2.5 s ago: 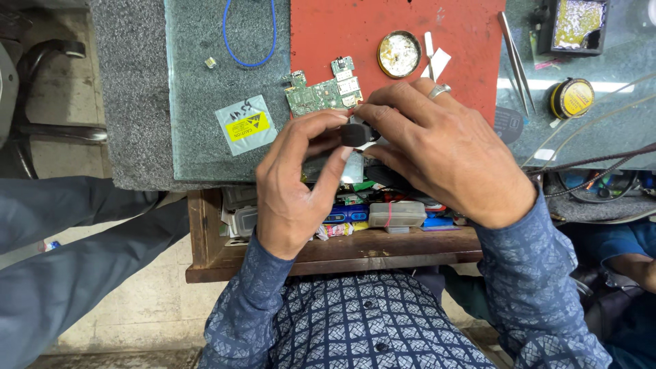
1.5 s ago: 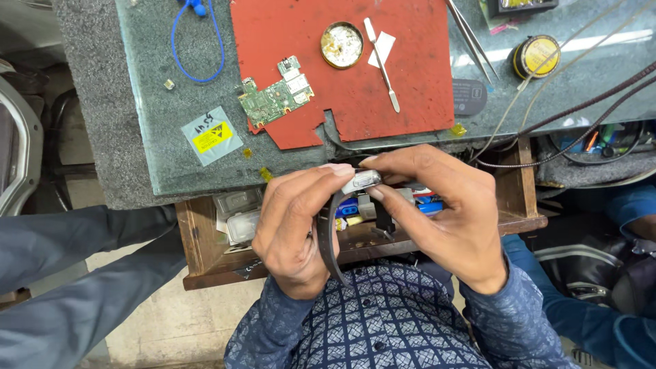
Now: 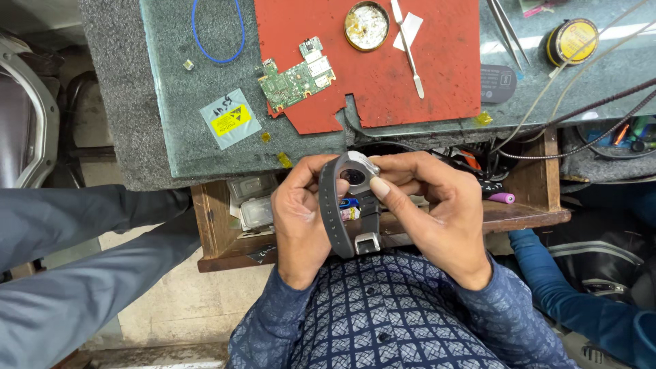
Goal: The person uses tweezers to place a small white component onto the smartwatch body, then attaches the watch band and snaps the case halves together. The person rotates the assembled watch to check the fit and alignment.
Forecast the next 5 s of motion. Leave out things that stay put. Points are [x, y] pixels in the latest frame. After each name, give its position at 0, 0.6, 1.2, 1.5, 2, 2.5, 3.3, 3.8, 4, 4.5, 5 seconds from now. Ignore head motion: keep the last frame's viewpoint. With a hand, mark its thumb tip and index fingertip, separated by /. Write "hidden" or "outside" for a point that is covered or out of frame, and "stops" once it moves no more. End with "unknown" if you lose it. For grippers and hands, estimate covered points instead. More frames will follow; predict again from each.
smartwatch with black strap: [355, 176] [371, 187] [412, 193] [407, 191] [383, 196] [374, 187] [360, 187] [362, 157] [377, 124] [382, 98] [404, 98]
green circuit board: [296, 81] [296, 81] [296, 81] [296, 81] [296, 81] [296, 81] [296, 81] [296, 81] [296, 81] [297, 83] [243, 22]
left hand: [347, 182]/[344, 165] [362, 191]/[362, 158] [391, 212]/[396, 178] [380, 208]/[386, 179] [360, 198]/[357, 180] [351, 191]/[357, 178] [352, 192]/[345, 158] [343, 167]/[343, 129] [317, 128]/[290, 77] [280, 97]/[258, 44] [216, 43]/[195, 11]
right hand: [378, 186]/[373, 162] [388, 198]/[376, 152] [397, 192]/[413, 175] [396, 192]/[405, 177] [381, 193]/[381, 177] [382, 193]/[381, 175] [381, 199]/[383, 166] [404, 177]/[389, 148] [398, 147]/[408, 117] [400, 118]/[411, 92] [414, 114]/[436, 90]

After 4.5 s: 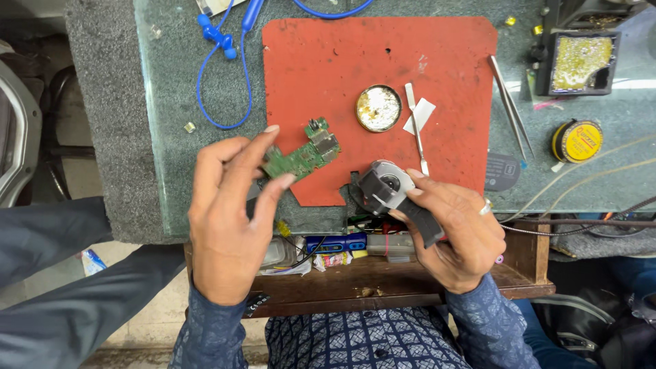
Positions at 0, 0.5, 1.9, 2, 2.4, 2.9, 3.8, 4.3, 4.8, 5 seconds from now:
smartwatch with black strap: [387, 186] [410, 185] [475, 167] [474, 166] [473, 165] [472, 161] [472, 172] [426, 191] [427, 187] [430, 183]
green circuit board: [302, 157] [252, 99] [285, 104] stops
round open tin of flux: [378, 108] [378, 108] [344, 113] stops
flat metal pry tool: [416, 129] [416, 129] [416, 129] [416, 129] [416, 129] [396, 126] [398, 50] [362, 47] stops
small white rectangular blade: [419, 116] [419, 116] [419, 116] [419, 116] [420, 116] [421, 112] [435, 114] [437, 117] [414, 114] [405, 113]
left hand: [285, 181]/[267, 133] [223, 133]/[203, 102] [351, 140]/[350, 76] [363, 148]/[373, 93] [407, 169]/[415, 149] [415, 162]/[408, 153] [392, 69]/[402, 46] [430, 133]/[442, 99] [393, 123]/[421, 78] [383, 136]/[404, 97]
right hand: [404, 204]/[418, 190] [417, 200]/[442, 185] [472, 189]/[504, 183] [472, 188]/[504, 182] [471, 187]/[502, 181] [470, 182]/[500, 178] [467, 192]/[505, 182] [424, 216]/[462, 196] [425, 209]/[463, 192] [427, 208]/[464, 189]

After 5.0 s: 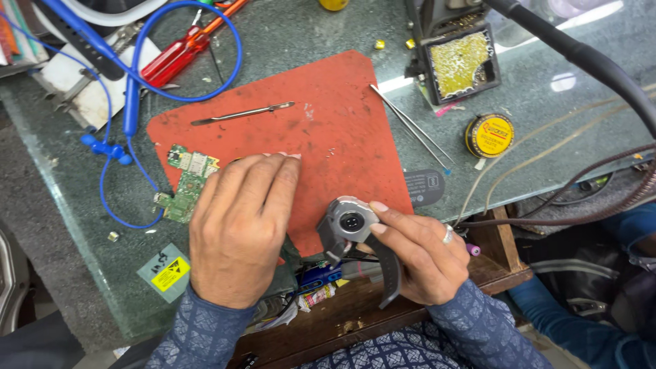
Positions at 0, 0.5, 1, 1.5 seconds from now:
smartwatch with black strap: [352, 220] [353, 216] [319, 213] [303, 223]
small white rectangular blade: [302, 163] [283, 165] stops
left hand: [282, 197]/[288, 155] [269, 227]/[273, 192] [270, 237]/[251, 224] [286, 239]/[273, 234]
right hand: [360, 243]/[380, 221] [361, 240]/[382, 218] [349, 233]/[347, 217] [384, 170]/[373, 161]

